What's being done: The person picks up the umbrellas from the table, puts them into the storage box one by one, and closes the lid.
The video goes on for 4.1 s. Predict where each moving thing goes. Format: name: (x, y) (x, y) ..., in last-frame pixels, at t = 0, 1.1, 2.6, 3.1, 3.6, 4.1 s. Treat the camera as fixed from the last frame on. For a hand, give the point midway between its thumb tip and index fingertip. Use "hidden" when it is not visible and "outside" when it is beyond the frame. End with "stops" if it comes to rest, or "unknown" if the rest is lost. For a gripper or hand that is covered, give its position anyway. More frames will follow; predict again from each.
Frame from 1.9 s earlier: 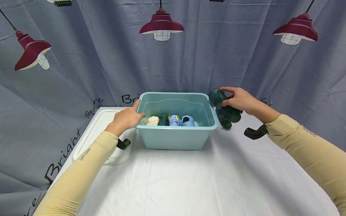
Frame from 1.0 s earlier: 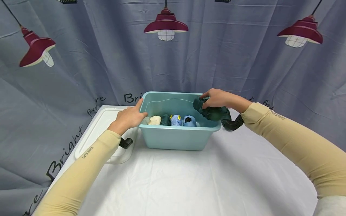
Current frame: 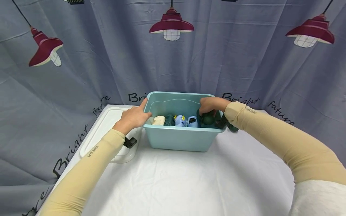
right hand: (207, 113) (203, 122) (201, 113) (209, 103) (223, 97) (232, 98)

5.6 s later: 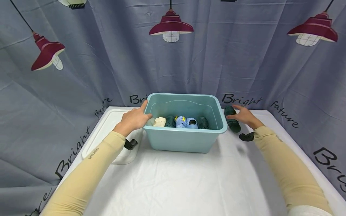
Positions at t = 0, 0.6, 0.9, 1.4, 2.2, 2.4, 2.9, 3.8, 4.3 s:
dark green folded umbrella: (232, 119) (232, 120) (232, 120) (233, 120) (234, 120) (236, 119) (236, 116) (235, 110) (236, 106)
right hand: (235, 111) (234, 113) (235, 114) (235, 115) (239, 114) (240, 113) (239, 110) (237, 104) (238, 99)

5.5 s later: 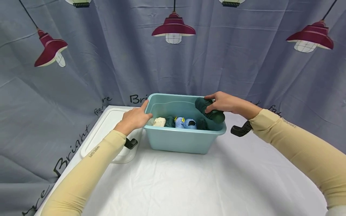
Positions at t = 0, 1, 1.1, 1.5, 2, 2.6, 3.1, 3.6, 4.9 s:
dark green folded umbrella: (210, 110) (195, 115) (194, 116) (191, 118) (187, 121) stops
left hand: (153, 106) (154, 106) (154, 106) (153, 106) (154, 106) (154, 106) (154, 106) (154, 106) (139, 108)
right hand: (209, 105) (193, 111) (192, 113) (190, 119) (191, 119) (195, 109) (205, 108) (218, 108) (221, 111)

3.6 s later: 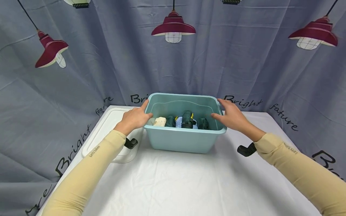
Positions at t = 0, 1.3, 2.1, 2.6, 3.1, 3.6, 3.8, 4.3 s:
white box lid with gray handle: (114, 133) (114, 133) (114, 133) (114, 133) (114, 133) (121, 130) (121, 130) (118, 126)
left hand: (154, 106) (139, 108) (124, 121) (122, 126) (123, 127) (124, 126) (125, 126) (123, 122)

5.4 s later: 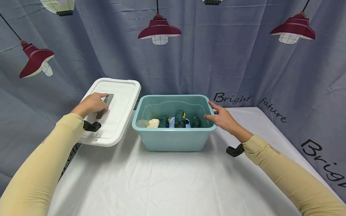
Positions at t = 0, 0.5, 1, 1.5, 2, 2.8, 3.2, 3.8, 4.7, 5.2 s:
white box lid with gray handle: (105, 106) (112, 99) (131, 95) (146, 99) (156, 104) (161, 107) (168, 107) (169, 107) (169, 107) (172, 106)
left hand: (112, 101) (121, 93) (140, 90) (155, 95) (165, 100) (169, 104) (175, 104) (171, 105) (153, 111) (154, 108)
right hand: (211, 108) (211, 108) (211, 108) (211, 108) (211, 108) (212, 107) (211, 107) (208, 109) (208, 112) (209, 116)

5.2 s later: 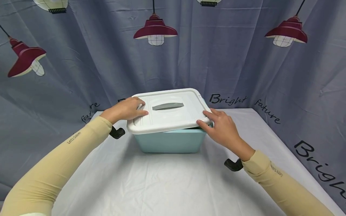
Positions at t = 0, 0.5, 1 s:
right hand: (205, 118) (205, 123) (205, 127)

